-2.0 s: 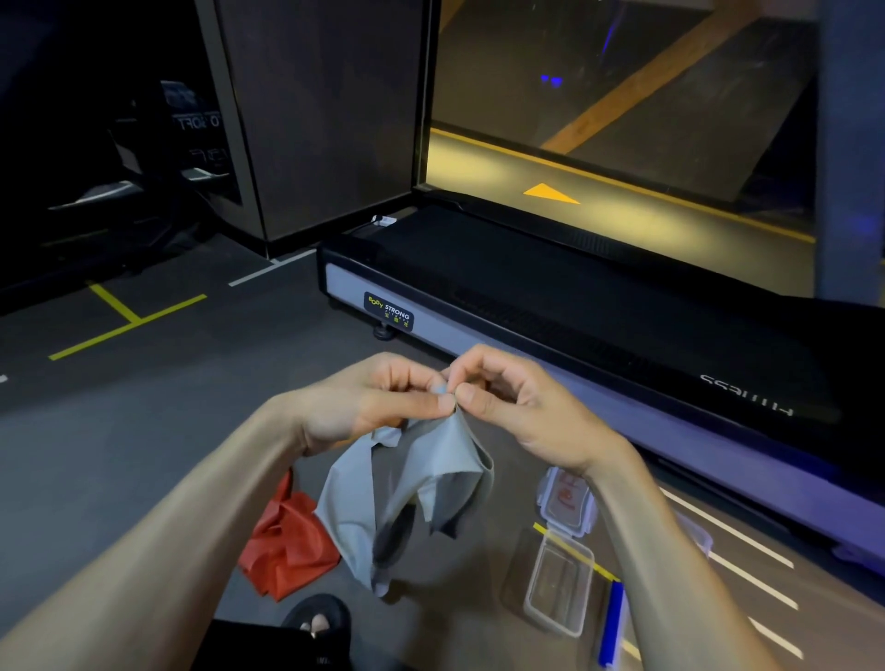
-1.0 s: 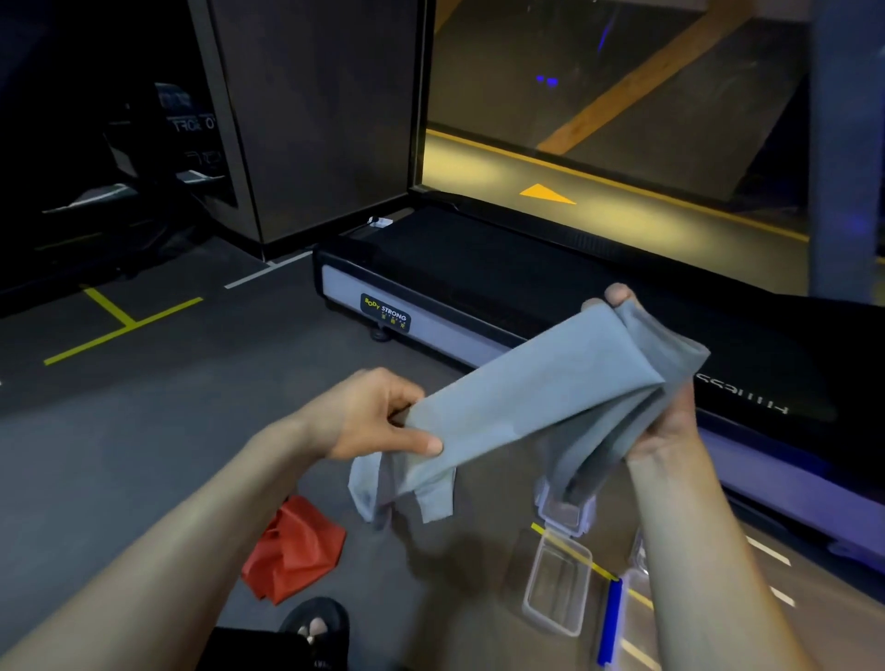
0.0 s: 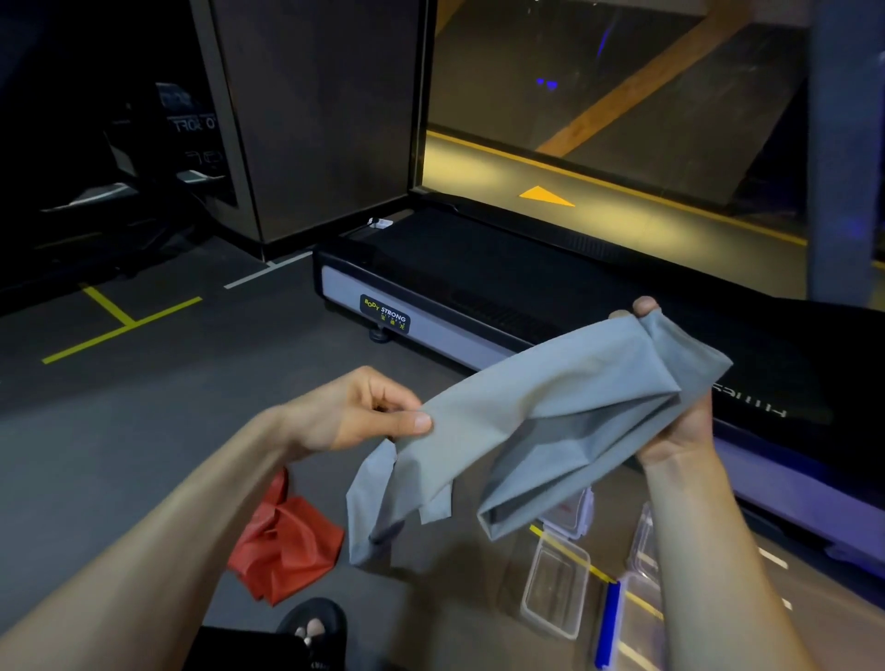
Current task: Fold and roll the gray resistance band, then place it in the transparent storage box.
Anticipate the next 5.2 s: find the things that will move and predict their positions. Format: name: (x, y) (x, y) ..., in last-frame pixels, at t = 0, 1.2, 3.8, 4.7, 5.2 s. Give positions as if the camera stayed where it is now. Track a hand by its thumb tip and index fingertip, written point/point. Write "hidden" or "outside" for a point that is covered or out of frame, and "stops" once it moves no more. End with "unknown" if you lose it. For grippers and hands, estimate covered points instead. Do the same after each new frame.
gray resistance band: (567, 383) (448, 458) (573, 380) (551, 389) (570, 388)
left hand: (436, 421)/(428, 445) (457, 404)/(430, 418) (453, 413)/(434, 431) (402, 380)/(396, 392) (439, 411)/(416, 421)
right hand: (644, 314)/(606, 303) (513, 344)/(506, 343) unknown

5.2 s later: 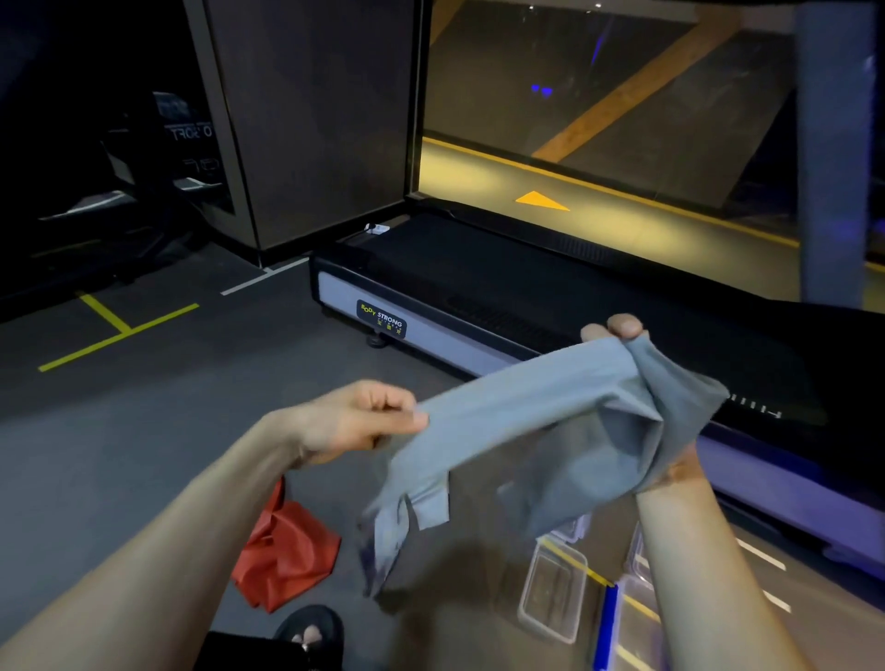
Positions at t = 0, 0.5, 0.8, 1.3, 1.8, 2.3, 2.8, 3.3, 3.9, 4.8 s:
gray resistance band: (560, 390) (554, 394) (454, 409) (434, 487) (425, 472) (470, 445) (523, 387) (537, 408) (486, 368) (418, 432)
left hand: (431, 415)/(408, 425) (417, 417)/(402, 433) (381, 336)/(412, 347) (424, 386)/(400, 396) (440, 410)/(431, 428) (431, 469)/(435, 473) (446, 402)/(421, 407) (455, 432)/(448, 437) (406, 346)/(386, 358) (421, 373)/(426, 388)

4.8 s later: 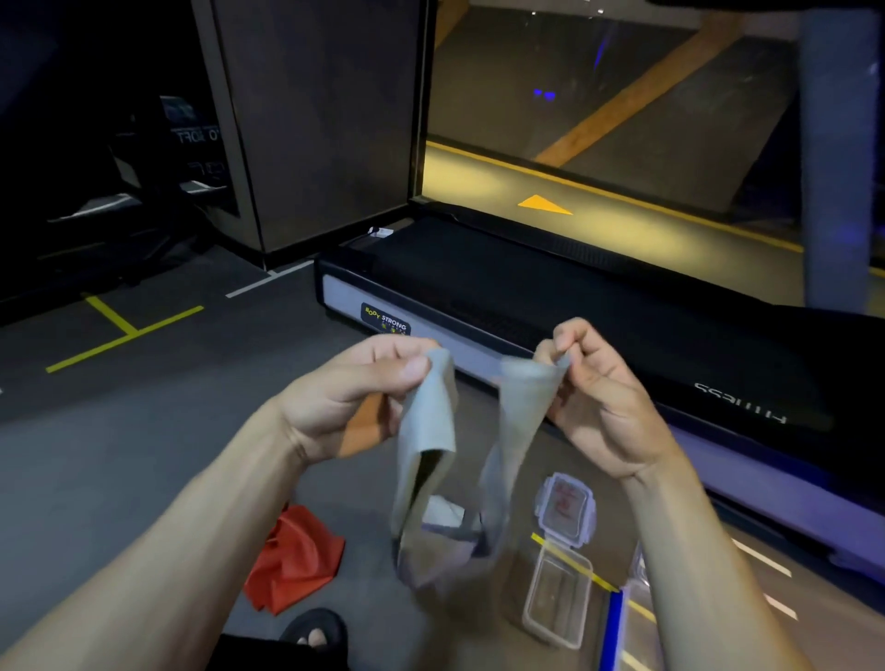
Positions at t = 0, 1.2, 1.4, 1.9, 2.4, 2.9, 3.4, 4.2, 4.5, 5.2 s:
gray resistance band: (431, 436) (562, 378) (555, 395) (563, 404) (550, 342) (557, 394) (565, 397) (410, 385) (432, 387) (478, 419)
left hand: (436, 377)/(439, 392) (452, 398)/(442, 398) (472, 451)/(435, 445) (452, 418)/(444, 436) (410, 316)/(415, 325) (459, 418)/(447, 419) (459, 425)/(453, 425) (398, 332)/(411, 344) (356, 312)/(370, 332) (387, 403)/(364, 411)
right hand: (560, 350)/(557, 350) (586, 303)/(580, 311) (603, 309)/(599, 320) (627, 309)/(611, 313) (611, 306)/(612, 318) (625, 315)/(617, 319) (635, 316)/(624, 321) (482, 407)/(483, 409) (503, 379)/(509, 381) (541, 391)/(538, 393)

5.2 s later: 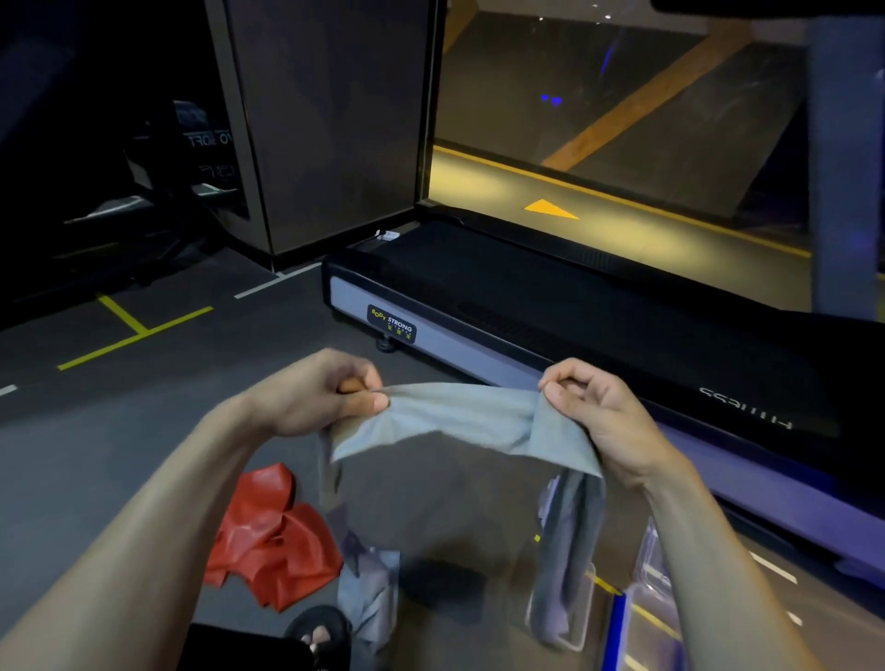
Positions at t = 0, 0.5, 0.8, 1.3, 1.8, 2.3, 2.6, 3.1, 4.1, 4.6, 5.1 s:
gray resistance band: (484, 418) (412, 467) (428, 453) (439, 484) (491, 447) (534, 419) (507, 416) (456, 463) (513, 440) (559, 420) (549, 428)
left hand: (395, 401)/(372, 408) (419, 387)/(418, 399) (449, 395)/(442, 409) (453, 411)/(440, 426) (455, 464)/(460, 463) (470, 423)/(457, 442) (454, 409)/(482, 424) (466, 402)/(467, 420) (474, 463)/(466, 466) (476, 428)/(465, 444) (475, 409)/(460, 421)
right hand: (546, 391)/(543, 393) (548, 358)/(541, 363) (477, 356)/(473, 360) (458, 390)/(456, 394) (542, 323)/(539, 325) (585, 319)/(588, 325) (564, 351)/(557, 354) (531, 355)/(525, 355) (573, 307)/(569, 312) (607, 315)/(604, 313) (611, 314)/(604, 317)

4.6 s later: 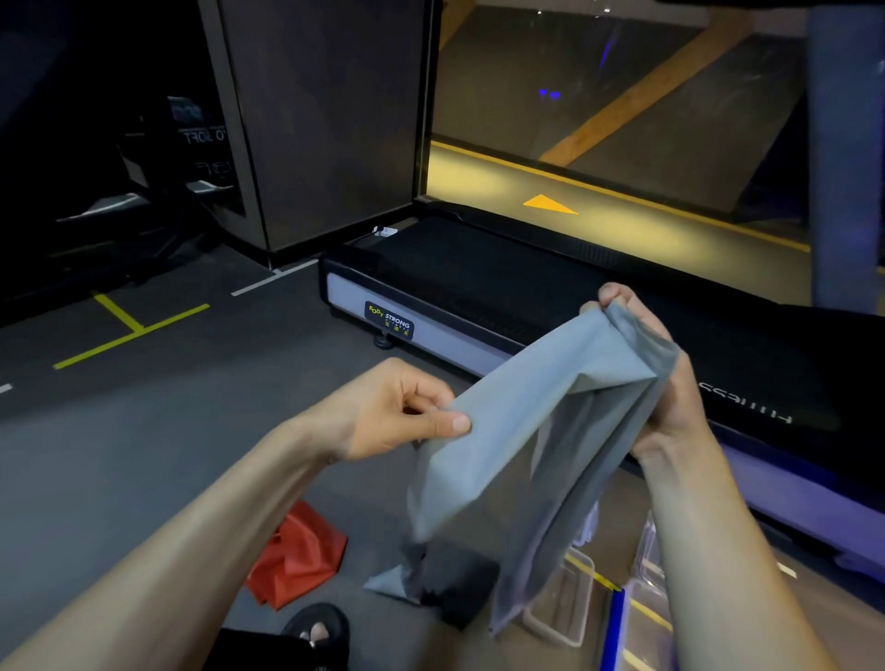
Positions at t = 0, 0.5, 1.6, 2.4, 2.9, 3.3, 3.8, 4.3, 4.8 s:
gray resistance band: (553, 415) (542, 423) (406, 415) (425, 476) (527, 424) (540, 415) (516, 418) (513, 401) (472, 398)
left hand: (469, 424)/(458, 440) (467, 404)/(452, 416) (411, 335)/(429, 362) (454, 389)/(430, 418) (472, 403)/(456, 401) (480, 401)/(469, 395) (477, 391)/(472, 393) (452, 369)/(446, 379) (464, 337)/(464, 350)
right hand: (602, 308)/(599, 305) (606, 306)/(599, 309) (498, 365)/(499, 367) (460, 386)/(460, 391) (571, 292)/(566, 297) (576, 296)/(578, 299) (556, 300)/(555, 302) (553, 330)/(552, 337) (540, 335)/(538, 340)

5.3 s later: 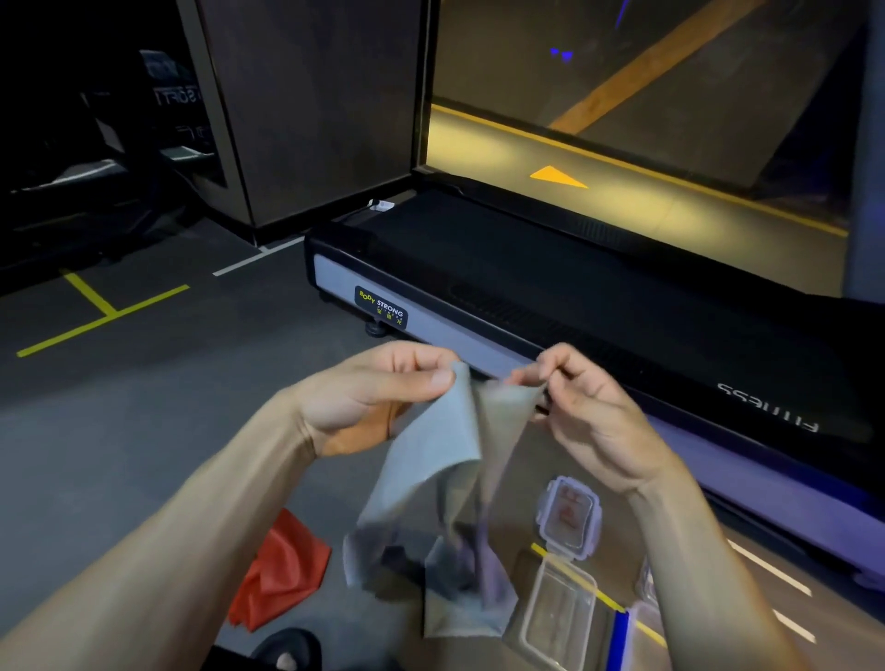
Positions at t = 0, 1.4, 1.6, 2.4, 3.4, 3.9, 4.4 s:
gray resistance band: (449, 477) (487, 490) (494, 494) (500, 509) (428, 569) (455, 554) (473, 533)
left hand: (460, 386)/(460, 401) (462, 462)/(439, 451) (465, 468)/(445, 452) (451, 455)/(420, 455) (450, 442)/(432, 458) (430, 503)/(432, 509) (454, 485)/(439, 473)
right hand: (540, 378)/(539, 381) (566, 344)/(562, 349) (570, 347)/(564, 348) (587, 361)/(584, 362) (472, 411)/(466, 414) (519, 390)/(514, 395) (563, 369)/(554, 368)

